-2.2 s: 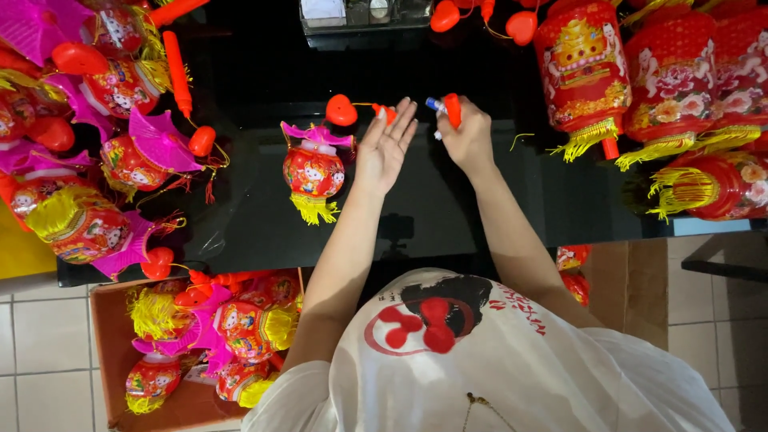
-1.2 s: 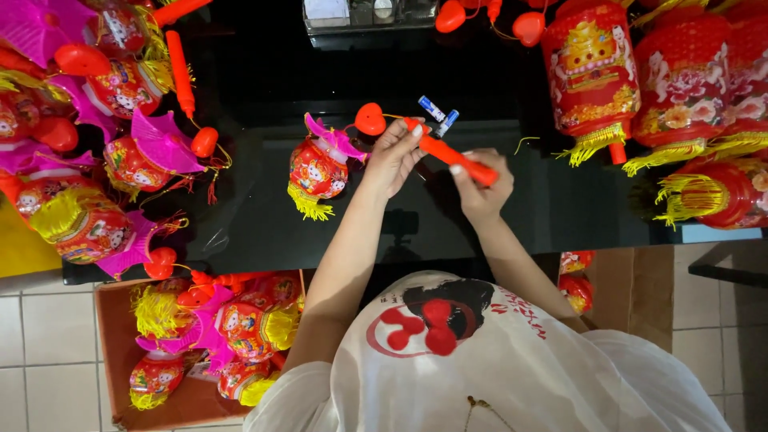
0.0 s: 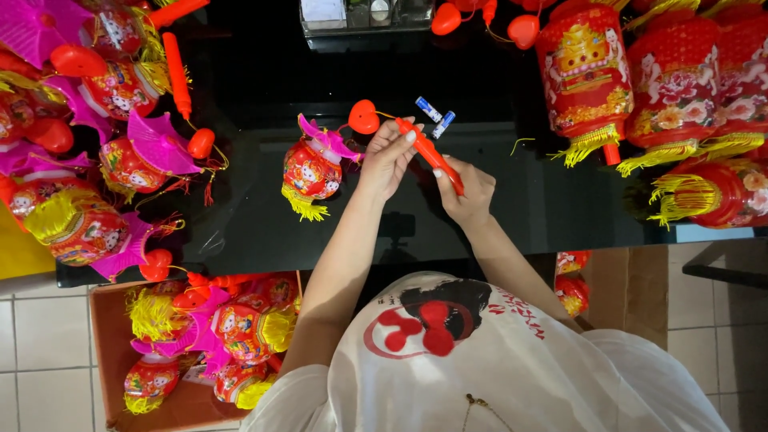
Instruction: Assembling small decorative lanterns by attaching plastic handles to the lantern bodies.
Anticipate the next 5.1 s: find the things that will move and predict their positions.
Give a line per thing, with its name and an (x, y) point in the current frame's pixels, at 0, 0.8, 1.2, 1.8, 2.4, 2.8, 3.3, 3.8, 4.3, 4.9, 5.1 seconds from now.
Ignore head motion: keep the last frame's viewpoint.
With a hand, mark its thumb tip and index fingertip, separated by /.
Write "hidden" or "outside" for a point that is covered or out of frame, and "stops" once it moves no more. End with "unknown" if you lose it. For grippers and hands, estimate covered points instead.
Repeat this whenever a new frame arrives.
right hand: (437, 170)/(443, 161) (440, 170)/(445, 156) (438, 167)/(445, 154) (453, 164)/(447, 154) (438, 168)/(449, 156) stops

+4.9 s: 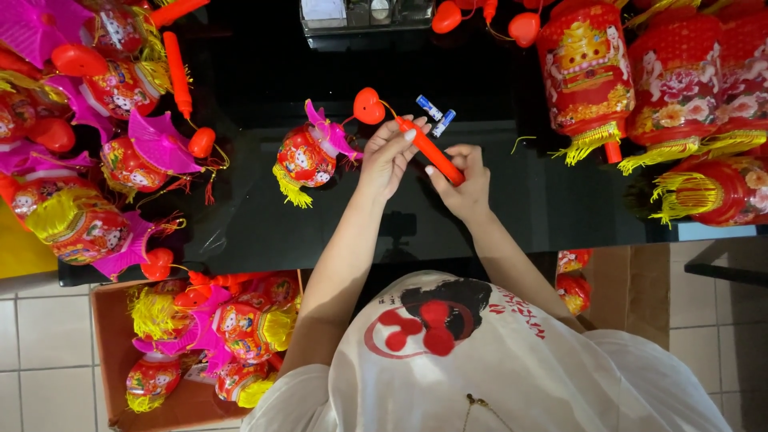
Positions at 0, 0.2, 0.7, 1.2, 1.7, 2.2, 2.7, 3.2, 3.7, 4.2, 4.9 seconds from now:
small red lantern with pink roof: (308, 155) (309, 155) (309, 154) (309, 154) (309, 153) (309, 153) (310, 152) (309, 153) (310, 152) (310, 150) (387, 184)
red plastic handle tube: (437, 157) (436, 155) (434, 154) (435, 152) (435, 151) (437, 152) (436, 153) (434, 154) (434, 154) (441, 156) (455, 198)
left hand: (414, 132)/(412, 115) (413, 133)/(411, 116) (416, 134)/(412, 117) (416, 135)/(413, 118) (416, 134)/(413, 118) (415, 134)/(412, 118) (415, 135)/(412, 120) (415, 136)/(413, 121) (418, 139)/(416, 121) (432, 156)/(428, 139) (393, 225)/(352, 145)
right hand: (432, 167)/(448, 154) (436, 164)/(444, 159) (433, 164)/(441, 159) (433, 160)/(438, 156) (434, 159)/(441, 151) (434, 159)/(443, 152) (436, 159)/(438, 154) (437, 161)/(438, 153) (438, 163)/(436, 159) (438, 163)/(443, 155) (465, 207)/(450, 189)

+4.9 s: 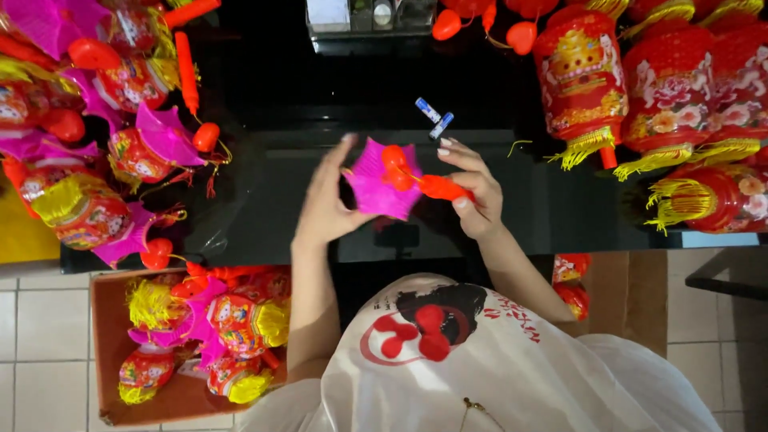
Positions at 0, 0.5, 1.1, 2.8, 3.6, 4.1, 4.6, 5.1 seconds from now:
small red lantern with pink roof: (384, 180) (406, 194) (388, 190) (265, 298) stops
red plastic handle tube: (446, 190) (455, 156) (405, 178) hidden (198, 327) stops
small red lantern with pink roof and handle: (90, 218) (90, 218) hidden (132, 232) (48, 245) (400, 188) (431, 181) (456, 161)
left hand: (387, 218)/(350, 139) (401, 212)/(386, 167) (374, 207)/(361, 185) (142, 196)/(69, 208) (41, 242)/(16, 261) (412, 238)/(391, 186) (404, 185)/(407, 146) (408, 201)/(368, 147)
right hand: (457, 200)/(444, 184) (466, 154)/(452, 154) (417, 177)/(399, 168) (358, 231)/(352, 217) (439, 201)/(464, 171) (428, 255)/(480, 163) (462, 221)/(476, 149) (483, 204)/(494, 128)

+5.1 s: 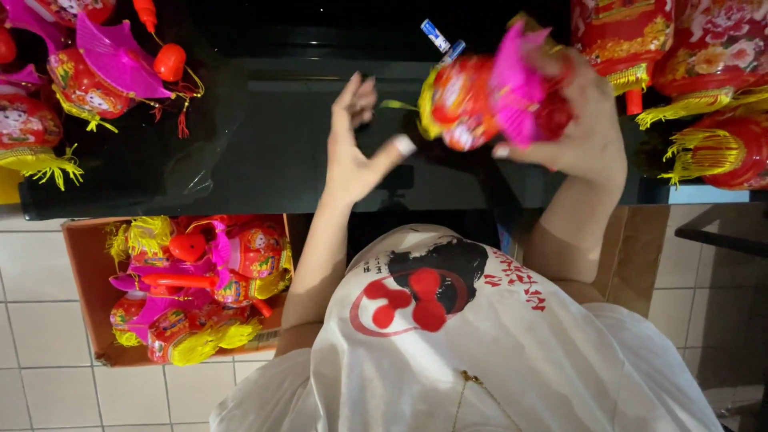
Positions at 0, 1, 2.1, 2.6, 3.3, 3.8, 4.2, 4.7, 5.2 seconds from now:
small red lantern with pink roof and handle: (474, 101) (466, 114) (455, 143) (445, 143) (426, 122) (428, 108) (407, 112) (434, 91) (428, 81)
left hand: (410, 147)/(365, 80) (433, 160)/(409, 118) (448, 193)/(448, 93) (439, 185)/(441, 124) (400, 144)/(413, 78) (442, 158)/(416, 67) (435, 156)/(390, 82) (416, 108)/(399, 65) (390, 81)/(379, 71)
right hand: (498, 153)/(521, 59) (464, 168)/(481, 71) (457, 204)/(464, 110) (476, 133)/(481, 131) (475, 149)/(488, 107) (469, 123)/(483, 82) (485, 88)/(488, 88) (438, 137)/(442, 84) (440, 112)/(444, 52)

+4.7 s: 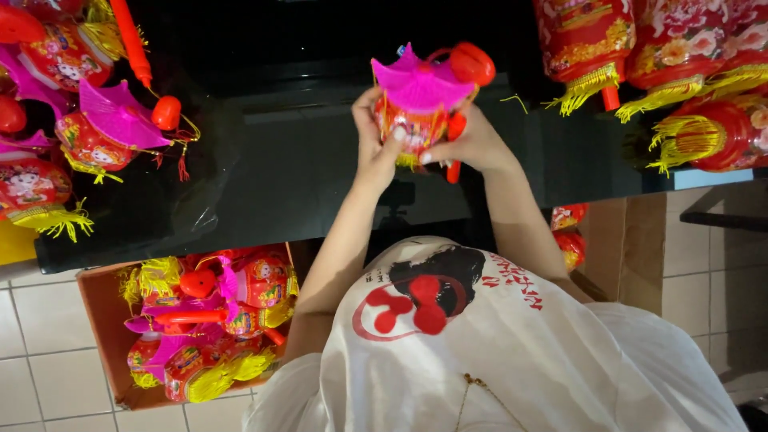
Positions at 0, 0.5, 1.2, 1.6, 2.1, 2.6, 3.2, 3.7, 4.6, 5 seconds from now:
small red lantern with pink roof and handle: (415, 114) (410, 104) (420, 102) (437, 88) (423, 97) (430, 89) (437, 85) (428, 85) (434, 89) (430, 103)
left hand: (400, 132)/(380, 94) (374, 109)/(362, 101) (415, 150)/(413, 128) (369, 124)/(374, 131) (410, 162)/(430, 139) (409, 166)/(430, 153) (394, 133)/(395, 137) (418, 135)/(407, 131) (399, 146)/(405, 133) (382, 126)/(385, 107)
right hand: (424, 156)/(422, 107) (424, 132)/(422, 77) (433, 130)/(434, 77) (456, 113)/(452, 73) (442, 119)/(437, 72) (453, 111)/(442, 78) (463, 106)/(447, 76) (446, 109)/(443, 72) (453, 113)/(450, 69) (458, 125)/(444, 79)

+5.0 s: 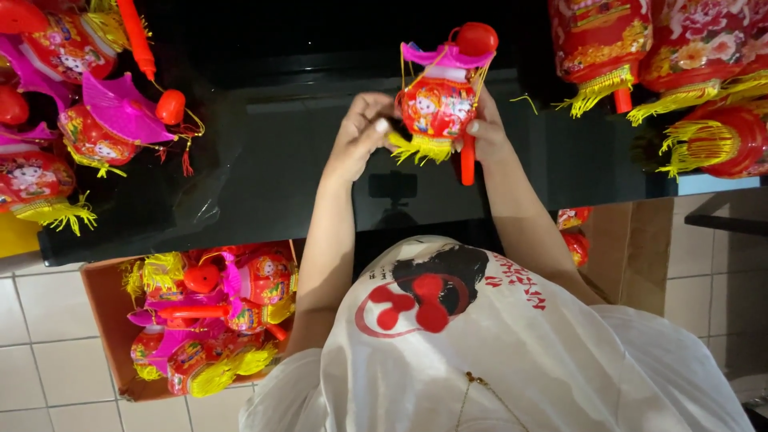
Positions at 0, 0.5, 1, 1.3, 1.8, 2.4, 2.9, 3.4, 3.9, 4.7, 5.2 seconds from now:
small red lantern with pink roof and handle: (437, 103) (390, 96) (381, 97) (389, 103) (391, 108) (390, 108) (391, 105) (411, 113) (420, 139) (418, 139) (414, 132)
left hand: (387, 126)/(391, 106) (392, 118)/(384, 69) (381, 120)/(375, 74) (387, 128)/(385, 81) (392, 135)/(393, 82) (391, 133)/(391, 84) (390, 129)/(385, 76) (420, 159)/(396, 91) (412, 166)/(414, 143) (404, 176)/(406, 147) (408, 182)/(404, 144)
right hand: (465, 126)/(452, 78) (437, 125)/(436, 73) (492, 73)/(453, 67) (494, 73)/(460, 77) (473, 93)/(459, 87) (488, 74)/(450, 74) (474, 83)/(449, 75) (453, 139)/(459, 117) (473, 171)/(460, 172) (473, 170)/(455, 169) (473, 166)/(456, 160)

